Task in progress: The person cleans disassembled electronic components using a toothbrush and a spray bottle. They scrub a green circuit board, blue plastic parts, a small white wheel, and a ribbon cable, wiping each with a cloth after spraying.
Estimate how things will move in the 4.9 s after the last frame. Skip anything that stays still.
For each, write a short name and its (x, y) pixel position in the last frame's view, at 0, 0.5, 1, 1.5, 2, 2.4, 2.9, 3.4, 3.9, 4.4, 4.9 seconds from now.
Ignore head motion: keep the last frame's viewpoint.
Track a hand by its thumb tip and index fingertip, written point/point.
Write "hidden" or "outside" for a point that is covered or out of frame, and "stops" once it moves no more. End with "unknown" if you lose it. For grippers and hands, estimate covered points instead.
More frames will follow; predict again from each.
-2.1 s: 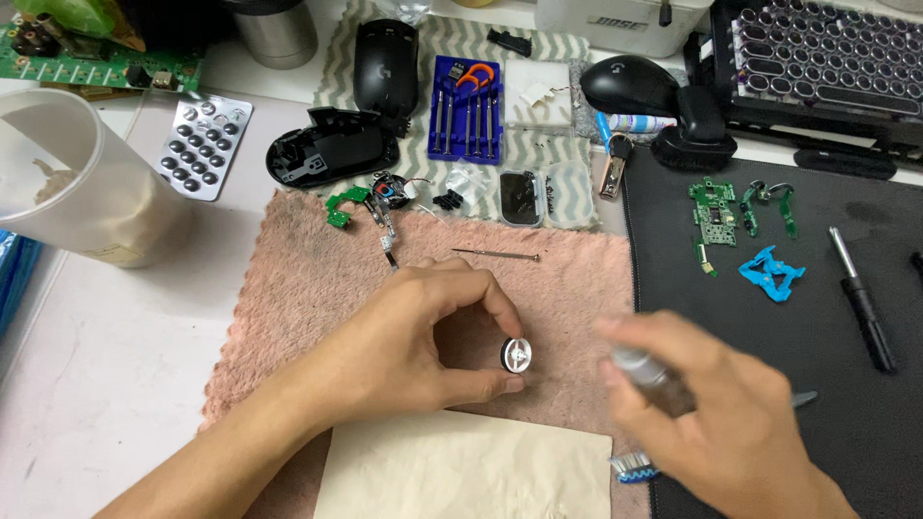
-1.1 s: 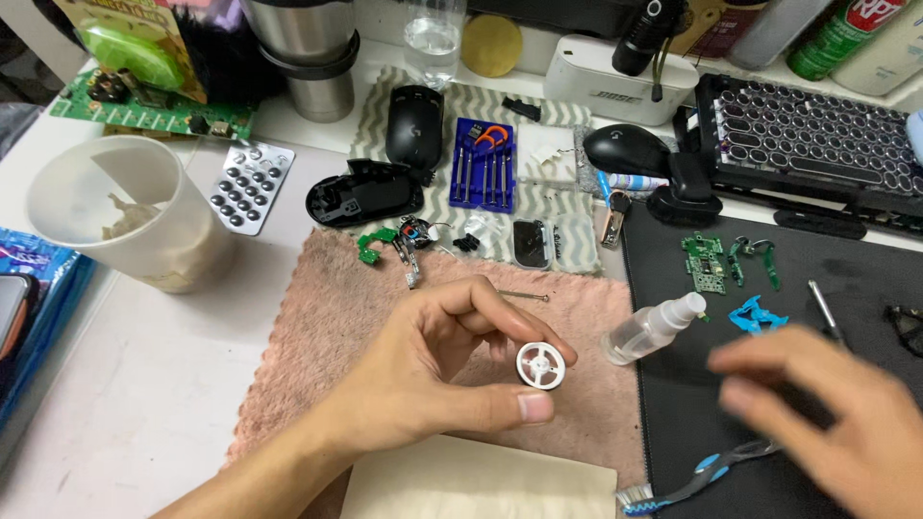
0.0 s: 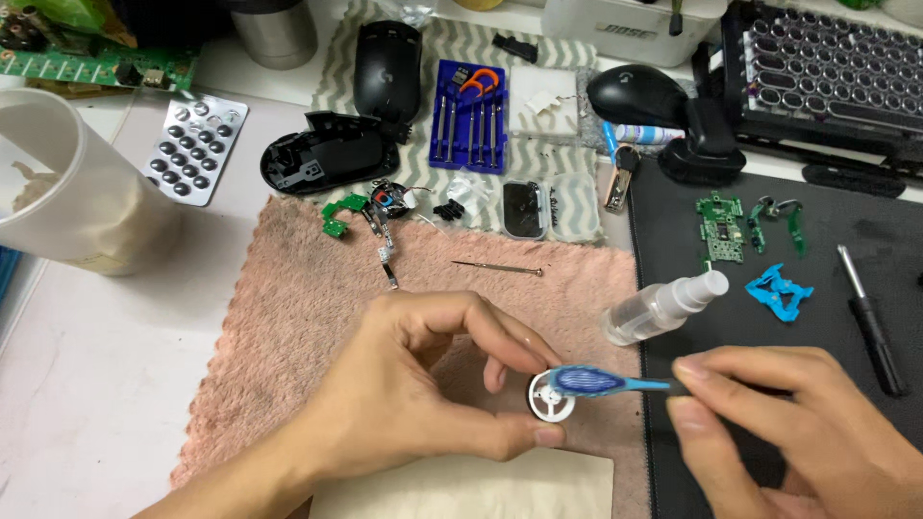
small white scroll wheel with black rim: (549, 398) (560, 394) (566, 396) (561, 370) (562, 357) (559, 358) (557, 343) (560, 350) (556, 346) (546, 327) (560, 337)
blue and gray toothbrush: (671, 385) (694, 384) (693, 401) (678, 389) (665, 373) (675, 347) (674, 348) (687, 355) (683, 358) (634, 366) (631, 365)
left hand: (554, 441)/(524, 388) (558, 429)/(562, 372) (551, 428)/(580, 370) (548, 412)/(560, 339) (554, 401)/(567, 335) (554, 394)/(558, 340) (549, 382)/(558, 324) (552, 387)/(563, 329) (549, 381)/(557, 324) (551, 374)/(547, 315) (554, 375)/(548, 319)
right hand: (682, 390)/(679, 373) (702, 384)/(699, 367) (691, 402)/(700, 384) (675, 385)/(684, 374) (659, 375)/(671, 366) (676, 356)/(678, 340) (678, 350)/(680, 345) (687, 354)/(690, 347) (683, 361)/(684, 358) (632, 387)/(641, 394) (635, 382)/(644, 397)

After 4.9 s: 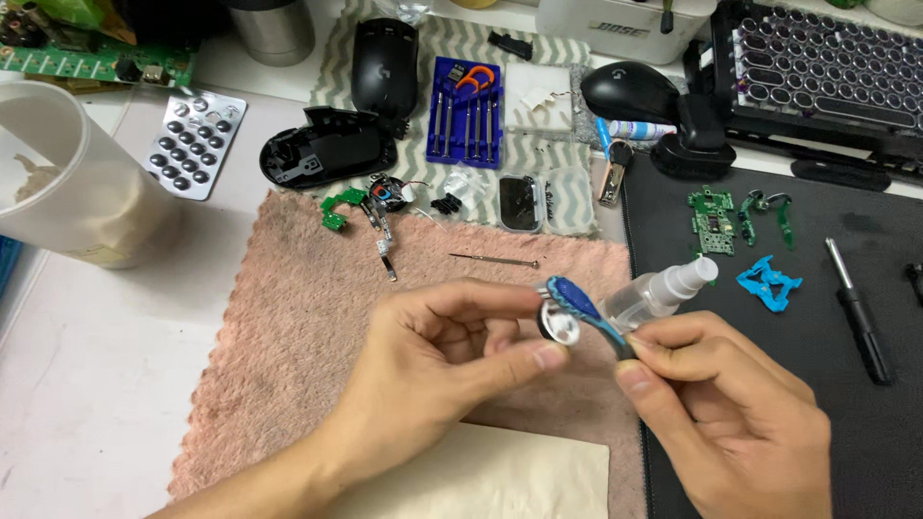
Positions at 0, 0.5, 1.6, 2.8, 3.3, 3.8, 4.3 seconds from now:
small white scroll wheel with black rim: (558, 323) (570, 337) (557, 316) (535, 349) (532, 367) (541, 374) (543, 373)
blue and gray toothbrush: (627, 350) (630, 359) (625, 364) (643, 360) (637, 371) (639, 360) (651, 357)
left hand: (552, 359)/(546, 307) (560, 371)/(555, 318) (548, 348)/(553, 289) (549, 375)/(545, 331) (533, 386)/(535, 359) (550, 395)/(551, 363) (557, 395)/(552, 356)
right hand: (631, 368)/(640, 381) (630, 376)/(635, 391) (621, 372)/(629, 382) (649, 361)/(633, 342) (633, 371)/(607, 360) (634, 368)/(611, 352) (647, 363)/(640, 343)

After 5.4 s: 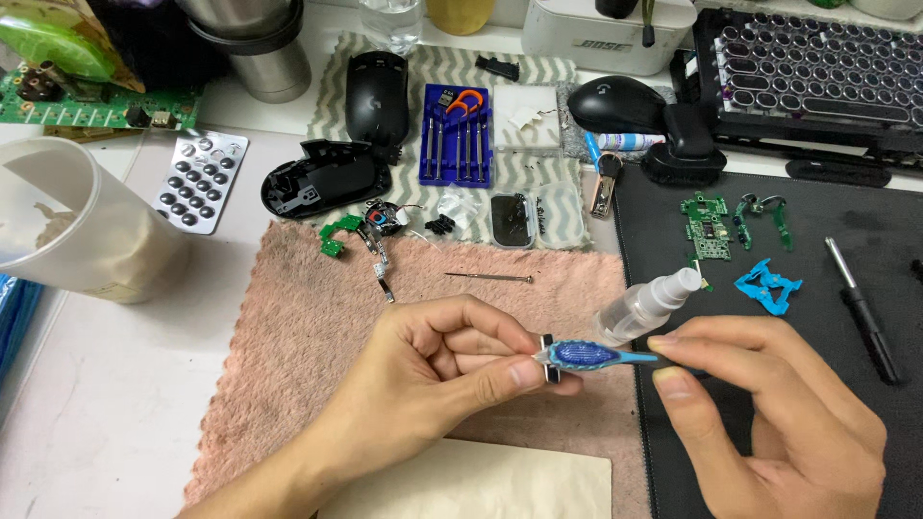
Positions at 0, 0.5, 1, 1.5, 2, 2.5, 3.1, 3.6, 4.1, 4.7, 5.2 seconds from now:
small white scroll wheel with black rim: (549, 359) (544, 364) (551, 375) (559, 384) (554, 388) (559, 416) (545, 344) (532, 350) (574, 447) (681, 427) (744, 337)
blue and gray toothbrush: (663, 358) (666, 343) (658, 342) (658, 352) (653, 360) (649, 373) (684, 361) (659, 369) (740, 437) outside (850, 293)
left hand: (536, 378)/(529, 359) (530, 361)/(537, 354) (525, 369)/(541, 373) (538, 405)/(539, 401) (509, 433)/(538, 420) (505, 460)/(537, 437) (531, 363)/(537, 359) (517, 363)/(523, 382) (551, 462)/(541, 447) (551, 470)/(536, 447) (411, 235)/(315, 300)
right hand: (667, 358)/(663, 340) (668, 351)/(659, 334) (656, 358)/(646, 341) (657, 361)/(645, 346) (650, 370)/(635, 358) (640, 384)/(623, 367) (684, 357)/(699, 344) (665, 367)/(665, 357) (630, 429)/(607, 422) (749, 450)/(708, 427) (846, 302)/(811, 284)

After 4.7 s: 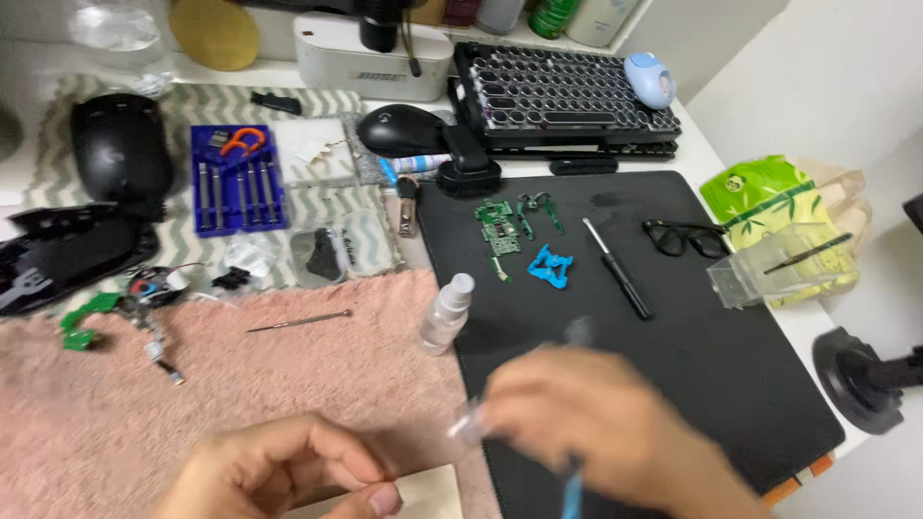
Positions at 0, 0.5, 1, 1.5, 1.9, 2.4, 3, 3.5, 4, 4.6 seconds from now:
small white scroll wheel with black rim: (467, 422) (520, 321) (550, 263) stops
blue and gray toothbrush: (574, 454) (581, 265) (588, 290) (530, 403) (510, 408) (492, 414) stops
ribbon cable with white connector: (151, 340) (151, 340) (151, 340) (151, 340) (127, 338) (140, 315) (328, 428) (301, 416) (299, 415) (288, 410)
left hand: (388, 503)/(367, 487) (135, 313)/outside (3, 289)/outside (31, 346)/(47, 300) (85, 316)/(94, 306) (108, 317)/(116, 345) (305, 415)/(315, 438) (246, 379)/(243, 416) (280, 373)/(286, 384) (271, 369)/(287, 376)
right hand: (514, 424)/(486, 415) (593, 270)/(570, 261) (575, 315)/(570, 279) (540, 400)/(518, 383) (525, 404)/(501, 386) (538, 371)/(522, 340) (424, 358)/(423, 264) (449, 333)/(455, 231) (446, 354)/(451, 248) (443, 363)/(445, 258)

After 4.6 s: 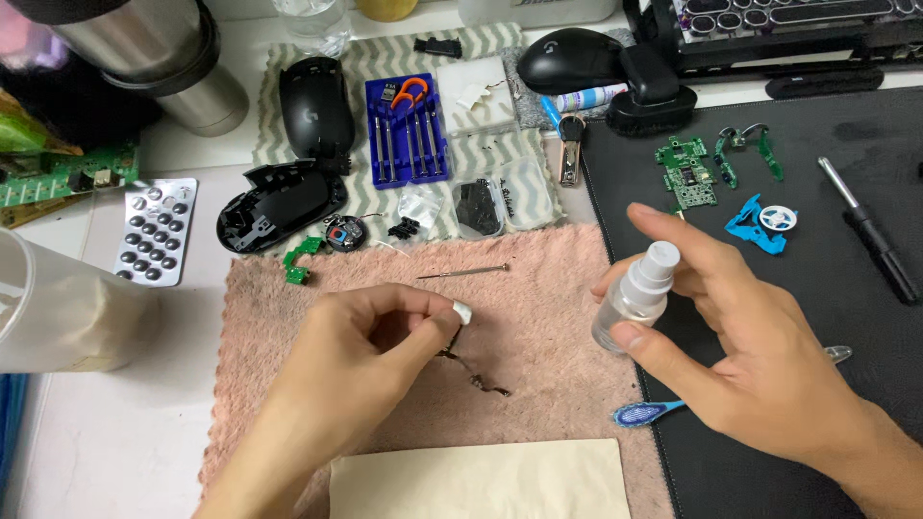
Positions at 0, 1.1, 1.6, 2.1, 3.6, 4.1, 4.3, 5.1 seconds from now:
small clear spray bottle: (635, 298) (600, 306) (600, 306) (600, 306) (600, 306) (598, 292) (629, 297) (622, 375)
ribbon cable with white connector: (461, 360) (529, 376) (534, 382) (529, 379) (459, 298) (442, 333) (434, 338) (434, 338)
left hand: (446, 320)/(458, 326) (505, 396)/(505, 396) (514, 401)/(510, 404) (512, 398)/(504, 400) (448, 352)/(438, 339) (452, 436)/(414, 398) (433, 411)/(408, 374) (288, 357)/(305, 353)
right hand: (626, 336)/(638, 213) (544, 403)/(542, 381) (545, 403)/(546, 395) (542, 406)/(537, 386) (638, 308)/(691, 225) (581, 328)/(624, 224) (609, 320)/(651, 212) (594, 376)/(591, 321)

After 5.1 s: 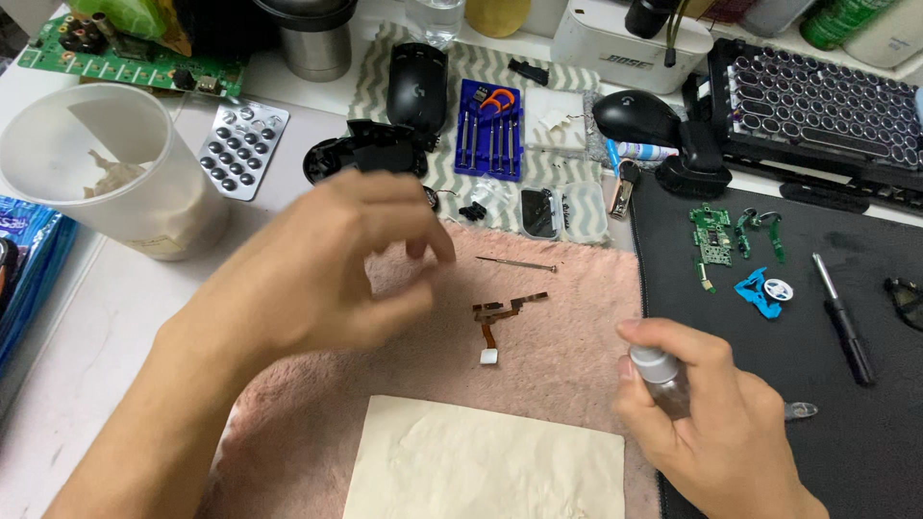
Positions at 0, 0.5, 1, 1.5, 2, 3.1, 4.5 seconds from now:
small clear spray bottle: (660, 379) (745, 308) (694, 296) (660, 287) stops
blue and gray toothbrush: (795, 411) (795, 411) (795, 411) (795, 411) (662, 381) (567, 315) (595, 324)
left hand: (422, 279)/(436, 281) (475, 352)/(456, 345) (471, 307)/(478, 299) (467, 311)/(476, 300) (448, 318)/(454, 316) (456, 337)/(471, 316) (468, 338)/(485, 320)
right hand: (633, 377)/(645, 328) (740, 290)/(743, 234) (693, 294)/(718, 271) (700, 357)/(716, 302) (643, 392)/(645, 368) (577, 333)/(572, 318) (602, 342)/(604, 325)

